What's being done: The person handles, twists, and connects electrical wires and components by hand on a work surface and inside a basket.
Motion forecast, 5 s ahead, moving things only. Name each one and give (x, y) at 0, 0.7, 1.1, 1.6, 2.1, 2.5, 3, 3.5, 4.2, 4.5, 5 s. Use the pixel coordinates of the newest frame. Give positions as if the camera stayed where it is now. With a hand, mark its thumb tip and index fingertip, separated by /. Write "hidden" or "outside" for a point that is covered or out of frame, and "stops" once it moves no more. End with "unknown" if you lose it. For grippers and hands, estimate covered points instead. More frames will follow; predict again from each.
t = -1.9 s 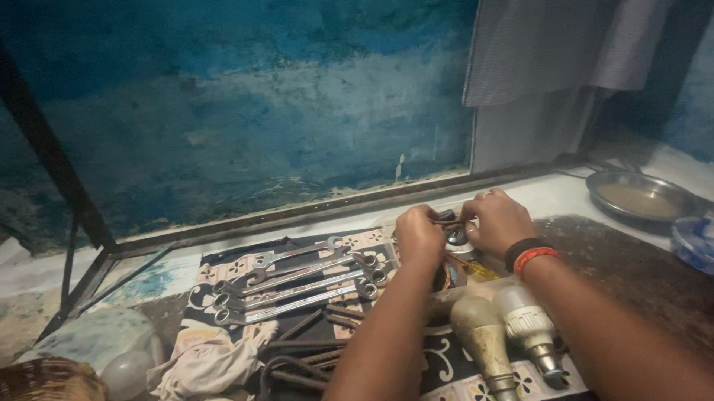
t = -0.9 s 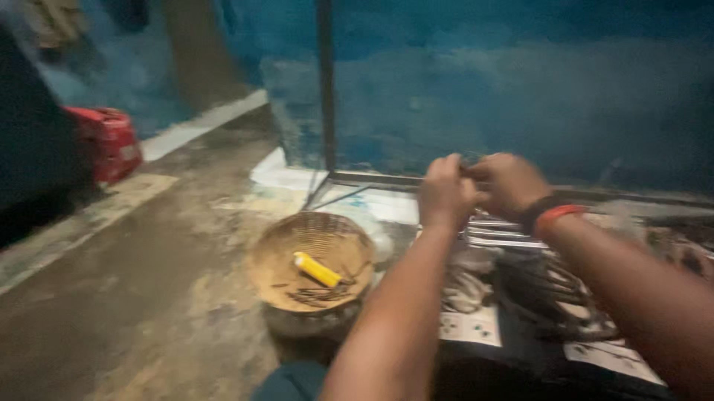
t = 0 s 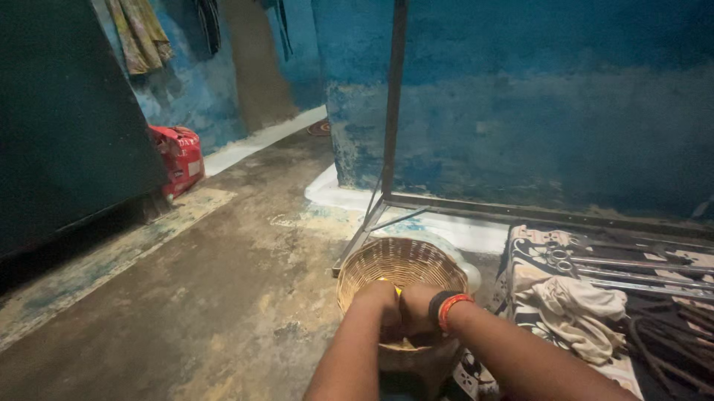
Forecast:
small bunch of rusty nails: hidden (422, 247) (477, 221) outside outside hidden hidden hidden hidden hidden hidden
left hand: (392, 322)/(390, 305) (420, 251)/(417, 260) (470, 225)/(470, 223) outside outside outside outside outside outside outside outside
right hand: (394, 335)/(407, 322) (419, 257)/(423, 257) (488, 213)/(483, 210) outside outside outside outside outside outside outside outside

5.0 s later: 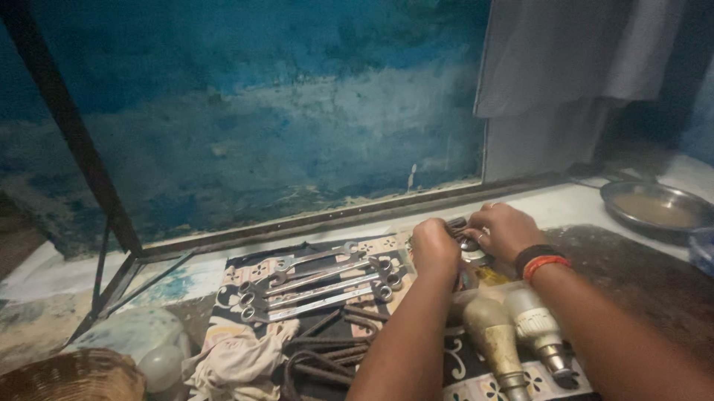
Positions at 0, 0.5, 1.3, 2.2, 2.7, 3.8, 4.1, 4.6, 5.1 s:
left hand: (446, 239)/(447, 234) (453, 241)/(452, 237) (451, 238)/(449, 233) (459, 238)/(450, 237) (459, 238)/(448, 237) (337, 216)/(336, 191) (154, 342)/(141, 330) outside (119, 399)/(115, 389)
right hand: (466, 234)/(473, 229) (472, 234)/(468, 228) (474, 236)/(475, 226) (468, 237)/(470, 230) (467, 236)/(472, 228) (337, 214)/(341, 200) (179, 349)/(167, 338) outside (143, 358)/(145, 350)

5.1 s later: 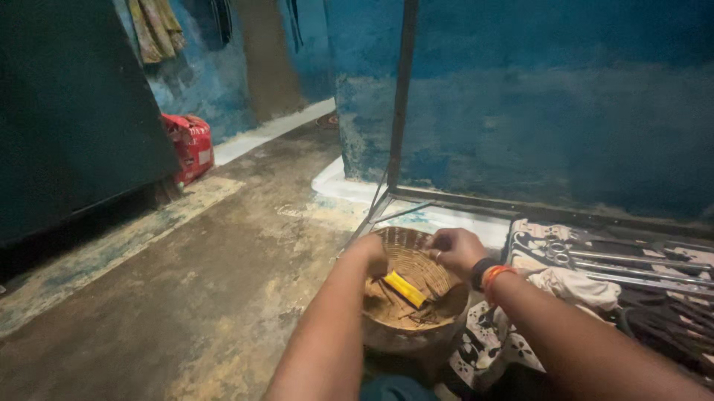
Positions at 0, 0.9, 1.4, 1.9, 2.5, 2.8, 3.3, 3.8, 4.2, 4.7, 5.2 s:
small bunch of rusty nails: (427, 244) (486, 199) (549, 217) outside outside hidden hidden hidden hidden hidden hidden
left hand: (402, 279)/(397, 272) (477, 217)/(478, 214) (531, 218)/(532, 217) outside outside outside outside outside outside outside outside
right hand: (430, 258)/(430, 254) (481, 208)/(484, 205) (580, 217)/(563, 210) outside outside outside outside outside outside outside outside

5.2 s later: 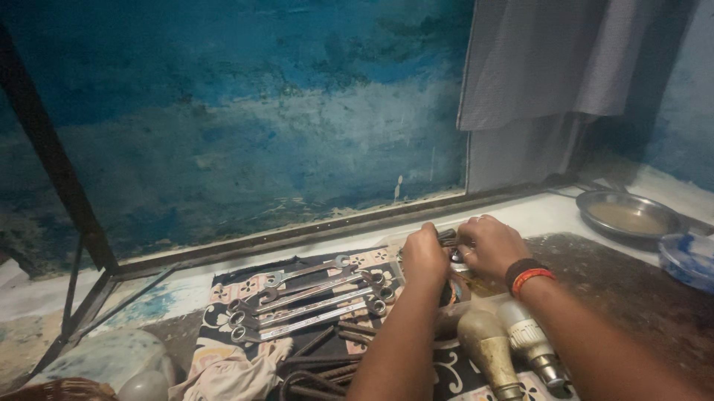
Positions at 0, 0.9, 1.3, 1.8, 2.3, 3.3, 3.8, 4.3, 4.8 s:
small bunch of rusty nails: hidden hidden hidden hidden hidden hidden hidden (116, 370) (363, 242)
left hand: (445, 250)/(433, 238) (448, 255)/(437, 246) (447, 253)/(438, 245) (443, 242)/(433, 238) (446, 247)/(440, 244) (135, 369)/(110, 378) outside (126, 378)/(140, 373) (356, 252)/(355, 244)
right hand: (464, 250)/(464, 246) (460, 246)/(461, 239) (474, 248)/(462, 241) (472, 247)/(464, 241) (474, 249)/(462, 242) (132, 399)/(124, 385) outside (119, 372)/(115, 367) (375, 239)/(368, 232)

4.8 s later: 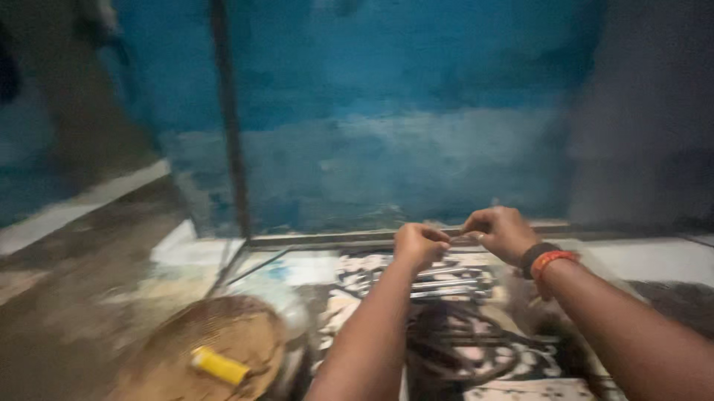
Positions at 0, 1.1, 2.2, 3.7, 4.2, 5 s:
small bunch of rusty nails: (457, 237) (545, 240) hidden hidden hidden hidden
left hand: (449, 246)/(449, 240) (530, 250)/(531, 244) (264, 338)/(264, 323) (524, 246)/(531, 237) (531, 250)/(533, 246) (540, 251)/(535, 246)
right hand: (469, 235)/(464, 229) (571, 252)/(558, 242) (270, 327)/(273, 328) (562, 253)/(554, 244) (573, 247)/(560, 245) (556, 256)/(559, 244)

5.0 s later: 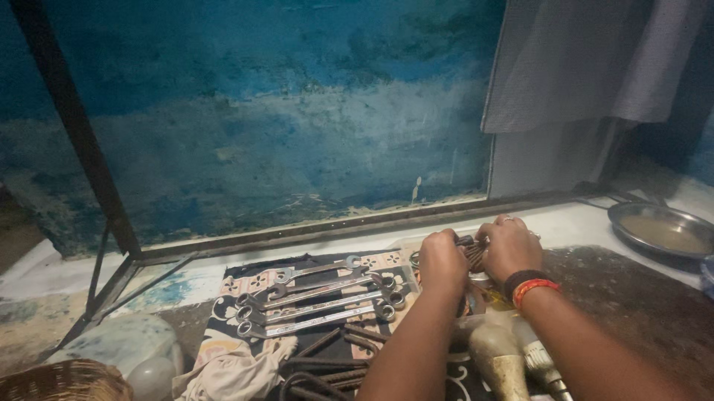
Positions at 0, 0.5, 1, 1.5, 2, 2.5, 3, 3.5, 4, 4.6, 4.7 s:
small bunch of rusty nails: hidden hidden hidden hidden (173, 309) (436, 232) (470, 239) hidden hidden hidden hidden
left hand: (460, 248)/(455, 242) (430, 233)/(435, 222) (130, 323)/(130, 314) outside/(152, 388) (182, 315)/(179, 307) (434, 245)/(433, 235) (456, 239)/(459, 231) (271, 257)/(270, 250) outside/(86, 390) (106, 381)/(97, 375) (100, 381)/(89, 375)
right hand: (476, 252)/(479, 239) (440, 236)/(441, 223) (158, 339)/(147, 328) outside/(168, 385) (170, 311)/(170, 312) (458, 240)/(448, 234) (488, 244)/(477, 234) (286, 255)/(289, 247) outside outside/(111, 391) outside/(130, 389)

